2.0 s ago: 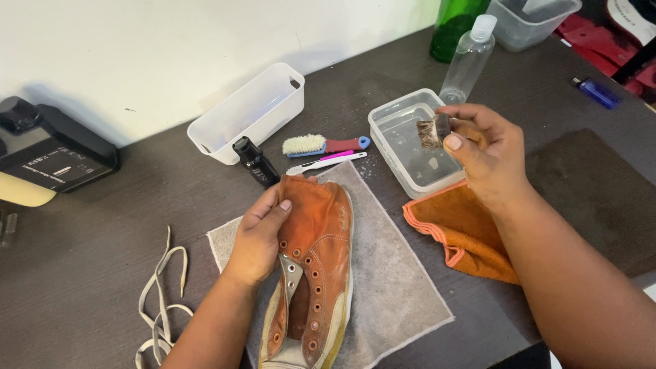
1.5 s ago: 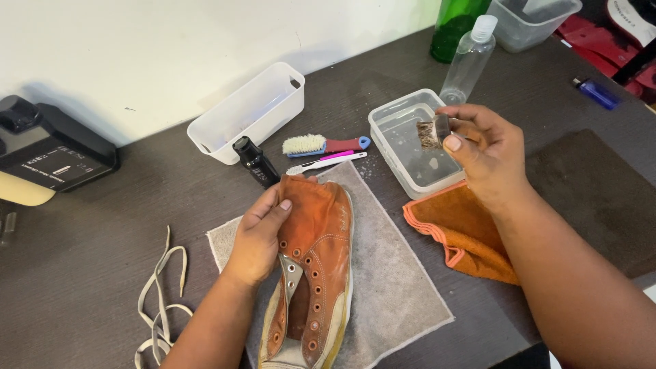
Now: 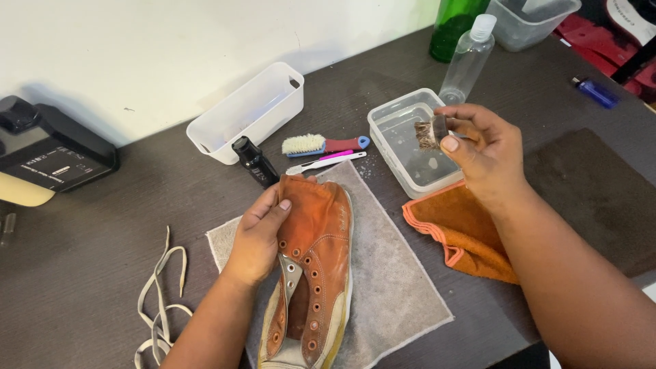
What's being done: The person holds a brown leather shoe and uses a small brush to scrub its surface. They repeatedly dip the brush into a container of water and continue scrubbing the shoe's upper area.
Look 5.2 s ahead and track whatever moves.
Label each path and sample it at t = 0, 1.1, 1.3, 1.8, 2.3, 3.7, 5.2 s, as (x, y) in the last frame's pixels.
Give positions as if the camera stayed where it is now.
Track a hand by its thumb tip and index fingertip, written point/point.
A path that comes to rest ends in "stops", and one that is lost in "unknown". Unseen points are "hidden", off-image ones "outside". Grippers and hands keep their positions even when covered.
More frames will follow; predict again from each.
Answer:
wooden shoe brush: (439, 130) (438, 131) (438, 131) (438, 131) (437, 132) (437, 132) (323, 225)
right hand: (441, 138)/(441, 115) (441, 139)/(441, 116) (441, 140)/(441, 116) (441, 139)/(442, 114) (439, 140)/(441, 115) (438, 141)/(442, 116) (318, 251)/(316, 204)

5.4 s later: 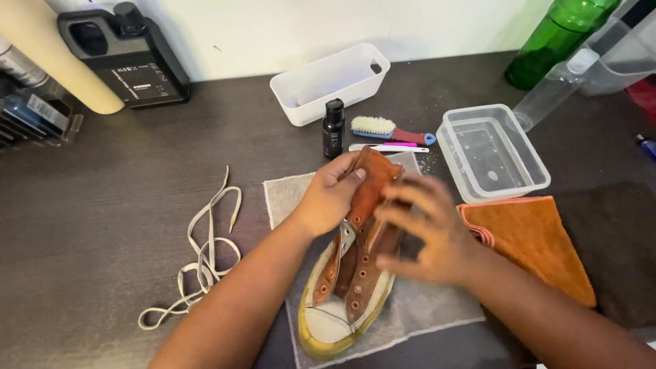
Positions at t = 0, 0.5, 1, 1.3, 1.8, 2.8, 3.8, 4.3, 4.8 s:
wooden shoe brush: (386, 232) (393, 213) (390, 223) (387, 236) (405, 191) (403, 214) (386, 247) (381, 273) (377, 277)
right hand: (374, 264)/(376, 213) (380, 229)/(390, 193) (374, 248)/(380, 209) (371, 266)/(378, 225) (391, 215)/(405, 177) (390, 238)/(399, 198) (379, 266)/(376, 245) (366, 291)/(359, 270) (369, 304)/(363, 271)

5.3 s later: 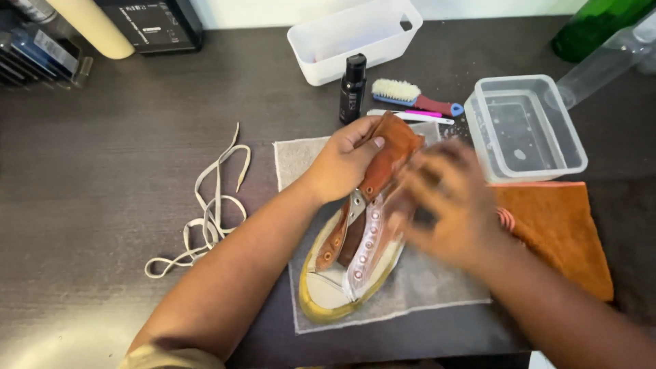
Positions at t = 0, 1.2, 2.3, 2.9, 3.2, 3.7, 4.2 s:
wooden shoe brush: (409, 195) (368, 282) (371, 266) (381, 253) (406, 198) (367, 288) (401, 241)
right hand: (388, 217)/(403, 176) (373, 321)/(355, 271) (369, 300)/(353, 253) (379, 269)/(368, 236) (383, 246)/(384, 201) (373, 337)/(353, 283) (392, 277)/(385, 235)

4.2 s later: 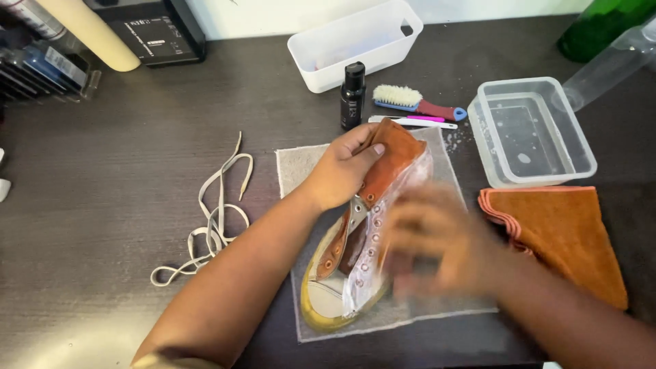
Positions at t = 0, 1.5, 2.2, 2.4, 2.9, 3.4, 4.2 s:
wooden shoe brush: (401, 249) (396, 223) (384, 243) (390, 231) (382, 253) (406, 200) (399, 227)
right hand: (392, 286)/(385, 242) (382, 261)/(384, 220) (372, 277)/(367, 238) (375, 249)/(375, 227) (376, 285)/(365, 247) (388, 235)/(391, 199) (389, 247)/(387, 222)

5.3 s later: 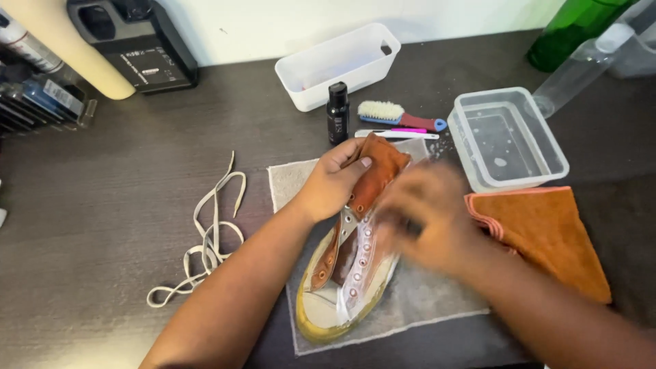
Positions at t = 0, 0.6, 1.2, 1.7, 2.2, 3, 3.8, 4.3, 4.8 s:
wooden shoe brush: (393, 213) (380, 249) (362, 285) (370, 265) (399, 203) (389, 241) (360, 296) (381, 242) (391, 223)
right hand: (378, 239)/(381, 209) (367, 272)/(367, 251) (361, 299)/(349, 274) (369, 305)/(355, 274) (373, 241)/(379, 216) (377, 259)/(374, 235) (362, 313)/(347, 282) (369, 268)/(364, 245) (374, 243)/(376, 215)

